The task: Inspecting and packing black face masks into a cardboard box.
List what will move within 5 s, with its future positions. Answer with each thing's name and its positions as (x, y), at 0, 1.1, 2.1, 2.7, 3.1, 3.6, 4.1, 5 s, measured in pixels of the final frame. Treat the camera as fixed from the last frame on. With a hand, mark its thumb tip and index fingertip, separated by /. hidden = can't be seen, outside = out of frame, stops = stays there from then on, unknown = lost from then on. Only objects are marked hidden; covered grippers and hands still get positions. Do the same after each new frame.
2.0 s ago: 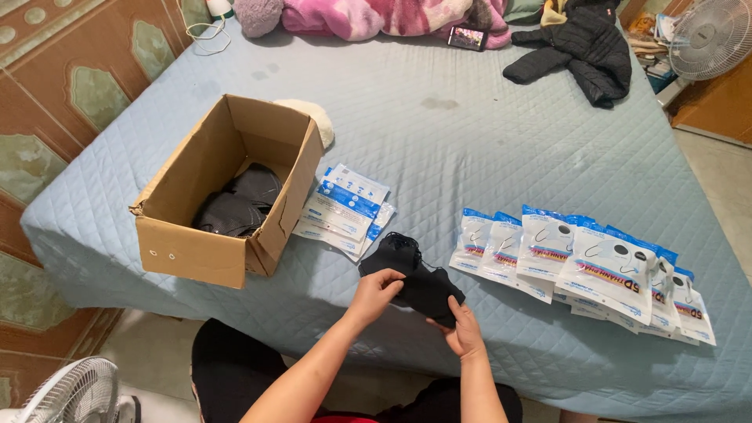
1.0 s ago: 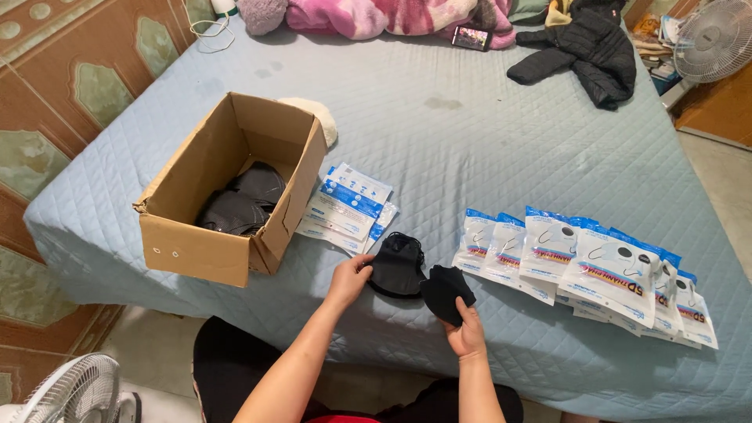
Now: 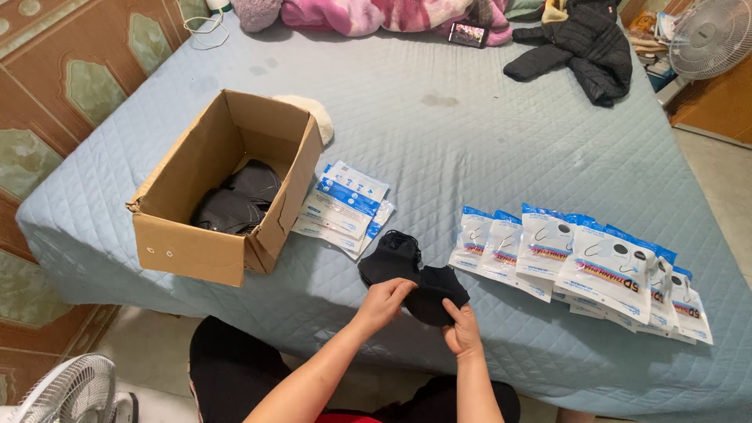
left hand: (408, 283)/(418, 290) (362, 261)/(375, 248) (409, 283)/(409, 272) (425, 295)/(423, 281) (413, 293)/(414, 292) (396, 274)/(398, 275) (365, 268)/(369, 255) (367, 259)/(368, 254)
right hand: (444, 299)/(444, 283) (454, 294)/(450, 283) (445, 300)/(444, 284) (438, 302)/(438, 288) (449, 295)/(437, 291) (444, 298)/(440, 285) (454, 298)/(459, 281) (402, 268)/(413, 247)

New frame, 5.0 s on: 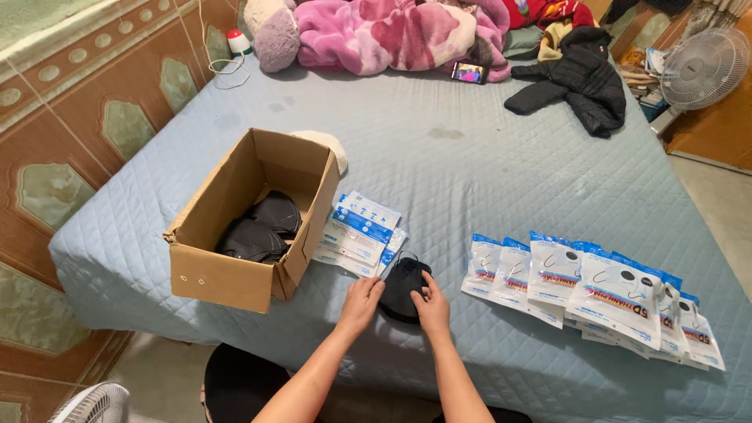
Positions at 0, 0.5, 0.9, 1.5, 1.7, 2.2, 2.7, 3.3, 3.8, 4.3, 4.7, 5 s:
stack of black face masks: (403, 291) (410, 289) (410, 296) (389, 295) (386, 292) (338, 319) (332, 289) (327, 282) (331, 280) (339, 289) (344, 286) (347, 288)
white and blue plastic mask pouch: (358, 233) (358, 233) (358, 233) (358, 233) (358, 233) (358, 233) (358, 233) (358, 231) (404, 246) (425, 269) (419, 272) (419, 272)
left hand: (381, 282)/(381, 278) (398, 302)/(391, 293) (403, 313)/(399, 295) (386, 290)/(388, 291) (370, 298)/(368, 283) (371, 345)/(375, 293) (370, 307)/(364, 291) (367, 304)/(360, 292) (367, 303)/(360, 290) (366, 302)/(357, 290) (356, 298)/(356, 283) (366, 299)/(358, 284)
right hand: (414, 292)/(424, 271) (415, 301)/(432, 293) (412, 313)/(419, 296) (401, 310)/(402, 299) (405, 307)/(402, 301) (371, 333)/(373, 333) (369, 274)/(372, 265) (360, 254)/(361, 256) (402, 269)/(404, 271) (443, 292)/(444, 288) (408, 313)/(408, 307) (414, 295)/(415, 296)

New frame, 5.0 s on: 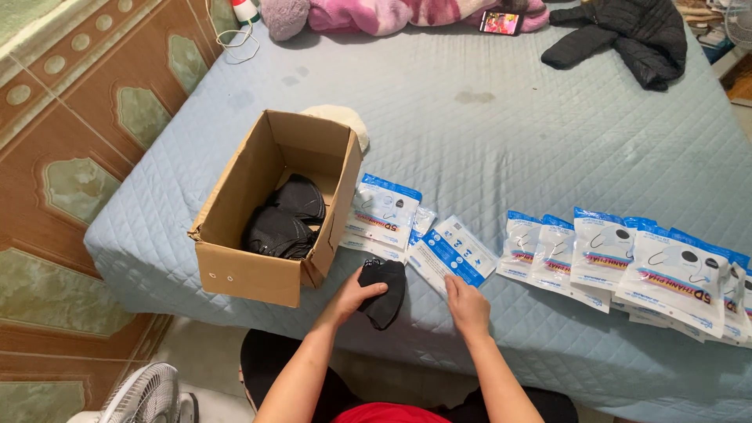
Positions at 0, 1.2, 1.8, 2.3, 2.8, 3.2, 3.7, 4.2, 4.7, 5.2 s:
stack of black face masks: (382, 293) (413, 302) (422, 303) (422, 308) (420, 315) (428, 319) (426, 324) (421, 317) hidden hidden
white and blue plastic mask pouch: (451, 256) (451, 266) (456, 268) (457, 269) (463, 277) (457, 273) (444, 279) (445, 284) (429, 287) (432, 288)
left hand: (397, 288)/(387, 271) (422, 296)/(414, 283) (432, 294)/(420, 267) (426, 273)/(419, 263) (425, 277)/(426, 288) (426, 285)/(425, 293) (423, 321)/(420, 305) (428, 325)/(428, 306) (424, 310)/(429, 299) (400, 297)/(396, 311)
right hand: (446, 280)/(447, 279) (439, 294)/(439, 295) (444, 291)/(445, 295) (436, 280)/(441, 286) (437, 289)/(438, 298) (440, 292)/(441, 302) (436, 304)/(437, 309) (433, 302)/(436, 311) (422, 307)/(425, 308) (410, 325)/(413, 296)

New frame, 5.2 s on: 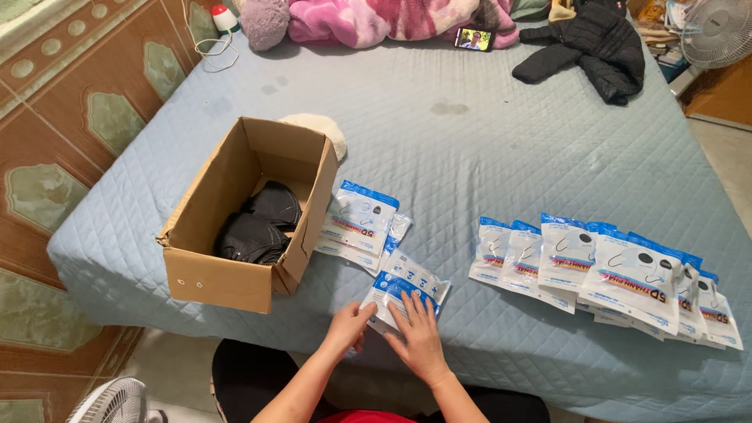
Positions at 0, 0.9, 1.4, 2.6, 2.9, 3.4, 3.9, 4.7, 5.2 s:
white and blue plastic mask pouch: (405, 294) (419, 310) (418, 308) (484, 236) stops
thick bunch of black face masks: (250, 237) (250, 237) (250, 237) (250, 237) (250, 237) (278, 263) (273, 265) (260, 264) (268, 266)
left hand: (375, 304)/(372, 318) (379, 295)/(385, 307) (362, 296)/(371, 297) (383, 334)/(396, 320) (318, 215)/(332, 207) (290, 234)/(309, 235) (279, 241)/(292, 236) (256, 244)/(267, 244) (265, 252)/(278, 242)
right hand: (386, 332)/(388, 303) (448, 310)/(433, 307) (445, 312)/(438, 319) (427, 289)/(426, 284) (423, 297)/(422, 289) (415, 292)/(415, 289) (411, 285)/(413, 282) (408, 282)/(409, 279) (408, 281)/(406, 277)

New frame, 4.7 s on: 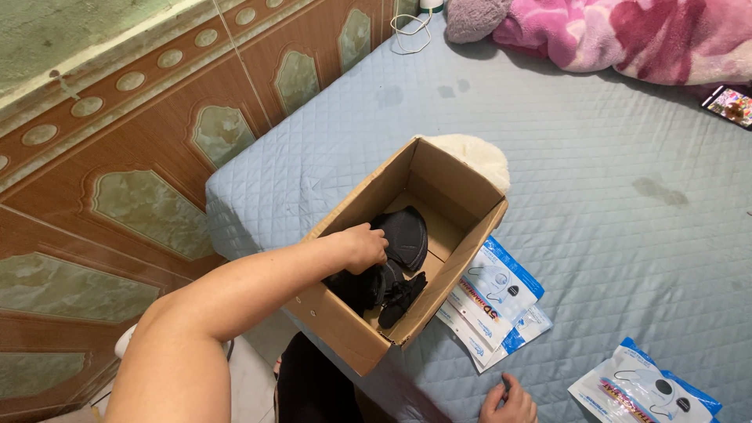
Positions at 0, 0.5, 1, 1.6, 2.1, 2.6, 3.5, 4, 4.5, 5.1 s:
thick bunch of black face masks: (363, 283) (369, 287) (376, 265) outside outside outside outside outside outside outside
left hand: (368, 264)/(378, 266) (373, 273)/(388, 266) (366, 247)/(381, 247) outside/(454, 384) outside outside/(510, 412) outside/(507, 398) outside/(506, 415) (468, 381)/(469, 369) (468, 390)/(473, 374)
right hand: (504, 382)/(505, 376) (506, 384)/(505, 376) (507, 390)/(512, 378) (491, 403)/(492, 388) outside/(501, 416) outside outside outside outside outside

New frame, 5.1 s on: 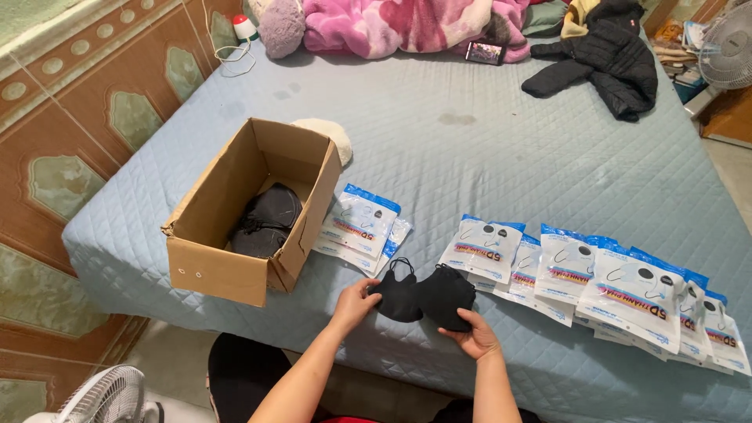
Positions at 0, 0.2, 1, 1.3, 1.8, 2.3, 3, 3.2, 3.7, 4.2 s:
black face mask: hidden hidden hidden hidden (414, 281) (399, 295) (398, 295) (397, 295) (386, 284) (386, 284)
left hand: (379, 295)/(380, 284) (378, 291)/(378, 283) (416, 304)/(413, 283) (414, 303)/(411, 299) (392, 282)/(387, 280) (376, 296)/(379, 284) (375, 297)/(381, 285) (374, 295)/(377, 285) (417, 299)/(413, 278) (421, 302)/(416, 277)

